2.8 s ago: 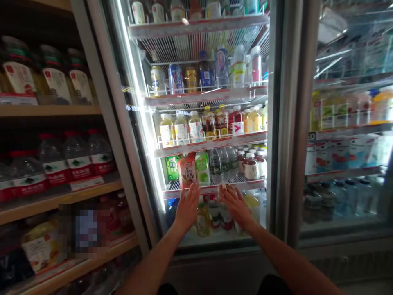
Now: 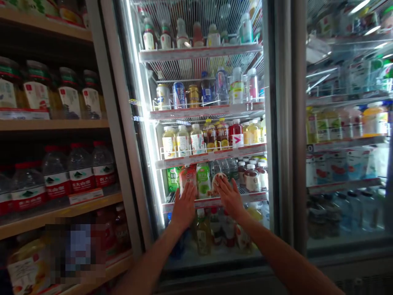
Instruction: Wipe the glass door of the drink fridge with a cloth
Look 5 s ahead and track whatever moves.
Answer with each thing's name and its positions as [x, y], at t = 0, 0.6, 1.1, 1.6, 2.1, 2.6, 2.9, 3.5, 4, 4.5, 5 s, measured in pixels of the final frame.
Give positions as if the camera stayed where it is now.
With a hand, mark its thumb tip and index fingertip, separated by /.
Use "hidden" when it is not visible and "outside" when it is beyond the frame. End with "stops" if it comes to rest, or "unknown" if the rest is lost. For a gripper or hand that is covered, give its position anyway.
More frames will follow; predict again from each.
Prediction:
small beige cloth: [219, 182] [238, 189] [236, 173] [232, 169] [230, 171] [227, 169] [225, 168] [218, 170] [225, 170] [246, 165] [256, 165]
left hand: [193, 203]/[196, 188] [192, 202]/[196, 188] [192, 189]/[191, 174] [193, 190]/[192, 174] [194, 190]/[192, 175] stops
right hand: [222, 199]/[213, 189] [243, 196]/[233, 186] [241, 181]/[234, 170] [239, 175]/[231, 166] [237, 175]/[228, 166] [234, 175]/[225, 166] [231, 175]/[223, 165] [225, 177]/[217, 168] [231, 174]/[223, 164] [244, 173]/[240, 162] [250, 174]/[248, 163]

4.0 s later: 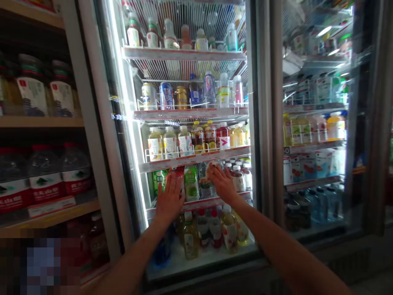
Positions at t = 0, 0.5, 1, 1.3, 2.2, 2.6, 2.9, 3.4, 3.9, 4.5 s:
small beige cloth: [211, 171] [231, 166] [241, 166] [227, 170] [181, 165] [206, 171] [148, 169] [150, 169] [165, 161] [219, 157]
left hand: [182, 193]/[181, 177] [182, 193]/[181, 177] [183, 192]/[181, 177] [184, 193]/[182, 177] [183, 174]/[186, 164] [201, 182]/[209, 175] [164, 174]/[156, 162] [160, 175]/[154, 165] [175, 169]/[173, 158] [217, 172]/[223, 162]
right hand: [218, 176]/[210, 166] [229, 173]/[225, 163] [235, 174]/[233, 164] [225, 178]/[220, 168] [232, 178]/[232, 164] [232, 180]/[232, 166] [225, 177]/[224, 163] [220, 177]/[221, 164] [223, 178]/[219, 165] [247, 184]/[245, 170]

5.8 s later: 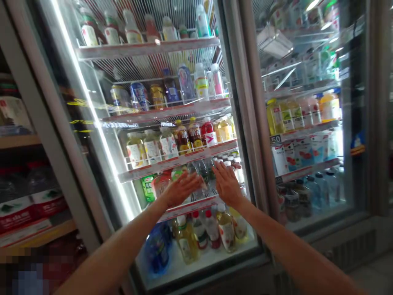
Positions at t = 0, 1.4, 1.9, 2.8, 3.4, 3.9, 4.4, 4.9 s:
small beige cloth: [199, 181] [156, 177] [135, 144] [178, 147] [122, 138] [127, 157] [156, 156] [141, 161]
left hand: [192, 184]/[201, 177] [145, 182]/[153, 172] [151, 157]/[150, 143] [167, 151]/[171, 139] [140, 150]/[135, 137] [138, 166]/[135, 153] [155, 164]/[152, 149] [143, 181]/[127, 167]
right hand: [219, 179]/[212, 166] [196, 172]/[187, 161] [206, 166]/[199, 152] [212, 168]/[201, 156] [215, 168]/[201, 155] [210, 169]/[201, 156] [170, 173]/[159, 157] [145, 169]/[138, 159]

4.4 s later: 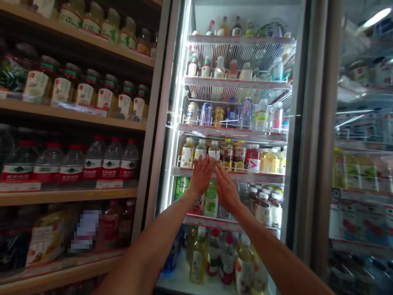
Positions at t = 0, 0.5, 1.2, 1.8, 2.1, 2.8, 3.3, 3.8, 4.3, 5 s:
small beige cloth: [212, 164] [197, 164] [255, 156] [250, 166] [243, 175] [225, 193] [224, 199] [228, 207] [228, 209] [267, 208]
left hand: [206, 170]/[208, 158] [192, 180]/[184, 164] [193, 181]/[185, 165] [194, 183]/[185, 166] [194, 182]/[186, 166] [198, 201]/[195, 183] [198, 204]/[194, 185] [201, 207]/[196, 188] unknown
right hand: [220, 182]/[217, 166] [199, 171]/[195, 161] [251, 166]/[249, 155] [246, 179]/[243, 166] [240, 185]/[237, 172] [229, 206]/[221, 195] [230, 212]/[222, 200] [234, 221]/[227, 208] [234, 223]/[226, 208] [258, 221]/[256, 205]

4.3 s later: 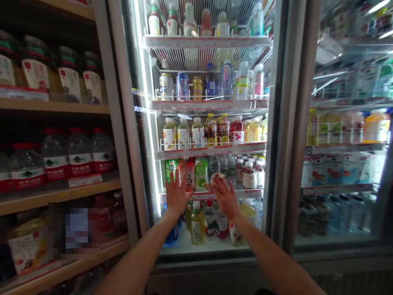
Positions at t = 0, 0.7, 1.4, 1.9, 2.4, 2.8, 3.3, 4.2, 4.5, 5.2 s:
small beige cloth: [216, 181] [251, 174] [261, 200] [264, 200] [219, 192] [197, 196] [175, 177] [162, 186] [159, 184] [160, 160]
right hand: [222, 192]/[214, 181] [244, 186]/[241, 173] [256, 205]/[254, 191] [258, 204]/[258, 190] [221, 198]/[210, 189] [201, 198]/[191, 191] [177, 192]/[168, 185] [165, 186]/[161, 180] [158, 193]/[151, 185] [164, 180]/[154, 174]

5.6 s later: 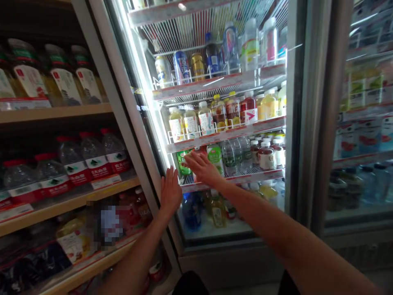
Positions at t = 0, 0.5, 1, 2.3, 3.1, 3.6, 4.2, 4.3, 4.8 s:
small beige cloth: [190, 158] [204, 166] [224, 179] [265, 158] [243, 164] [239, 159] [230, 161] [237, 158] [239, 152]
left hand: [176, 186]/[178, 170] [187, 190]/[191, 174] [205, 190]/[208, 175] [210, 190]/[211, 173] [211, 190]/[212, 174] [205, 183]/[203, 167] [204, 181]/[204, 164] [204, 180]/[204, 163] [202, 176]/[199, 160]
right hand: [197, 177]/[185, 172] [209, 177]/[198, 169] [225, 183]/[215, 176] [264, 171]/[258, 158] [247, 175]/[238, 163] [242, 170]/[233, 157] [236, 170]/[226, 159] [244, 166]/[233, 155] [243, 160]/[232, 150]

